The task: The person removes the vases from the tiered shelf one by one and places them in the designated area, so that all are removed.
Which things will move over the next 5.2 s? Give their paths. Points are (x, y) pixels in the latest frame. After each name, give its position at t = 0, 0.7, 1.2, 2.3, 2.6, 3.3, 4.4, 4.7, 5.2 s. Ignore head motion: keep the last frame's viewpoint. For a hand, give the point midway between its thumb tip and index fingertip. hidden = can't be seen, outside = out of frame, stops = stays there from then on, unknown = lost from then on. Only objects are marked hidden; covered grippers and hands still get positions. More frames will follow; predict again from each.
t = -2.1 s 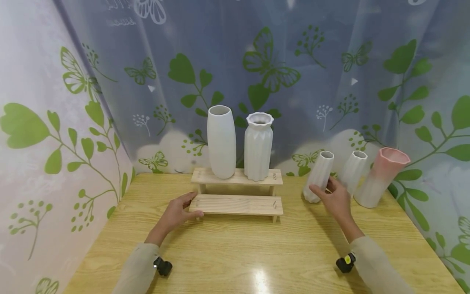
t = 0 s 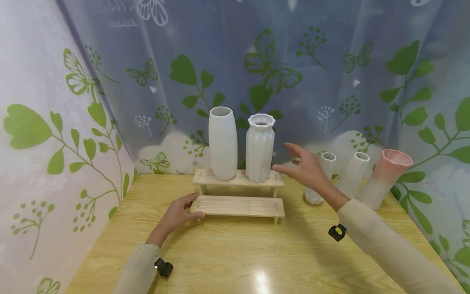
white ribbed vase with scalloped rim: (260, 148) (260, 148) (260, 148) (261, 149) (264, 149) (275, 155) (303, 172) (310, 177) (327, 185)
right hand: (277, 154) (264, 152) (260, 152) (260, 152) (263, 153) (272, 160) (299, 177) (305, 182) (320, 191)

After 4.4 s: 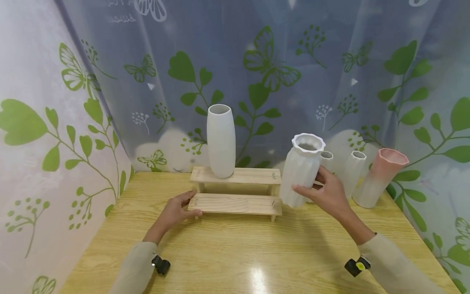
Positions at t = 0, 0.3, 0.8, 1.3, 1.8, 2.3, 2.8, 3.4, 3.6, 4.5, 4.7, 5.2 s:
white ribbed vase with scalloped rim: (301, 171) (308, 176) (325, 184) (340, 189) (357, 193) (371, 195) (376, 197) (379, 198) stops
right hand: (296, 175) (303, 180) (318, 190) (332, 194) (348, 196) (360, 199) (365, 199) (368, 201) (369, 202) (384, 206) (387, 208) (370, 206)

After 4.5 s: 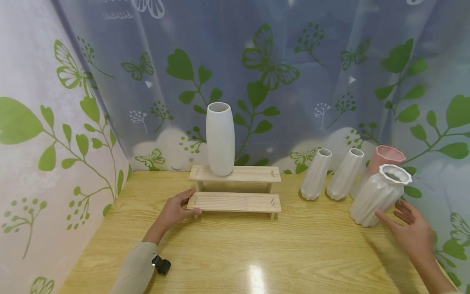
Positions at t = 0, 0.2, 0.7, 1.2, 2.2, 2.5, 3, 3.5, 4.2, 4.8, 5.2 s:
right hand: (381, 202) (384, 205) (368, 203) (345, 190) (313, 174) (307, 169) (290, 162) (267, 149) (238, 144) (228, 142) (224, 143)

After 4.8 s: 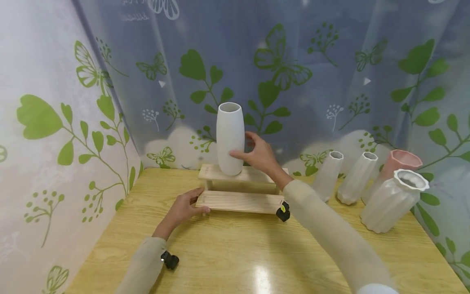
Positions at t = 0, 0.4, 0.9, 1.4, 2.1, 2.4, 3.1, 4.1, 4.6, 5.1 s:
tall smooth white vase: (231, 139) (231, 139) (231, 139) (232, 139) (243, 135) (250, 136) (274, 142) (304, 157) (323, 168) (337, 180)
right hand: (237, 142) (234, 143) (232, 144) (234, 144) (244, 141) (250, 142) (272, 149) (299, 163) (316, 174) (329, 184)

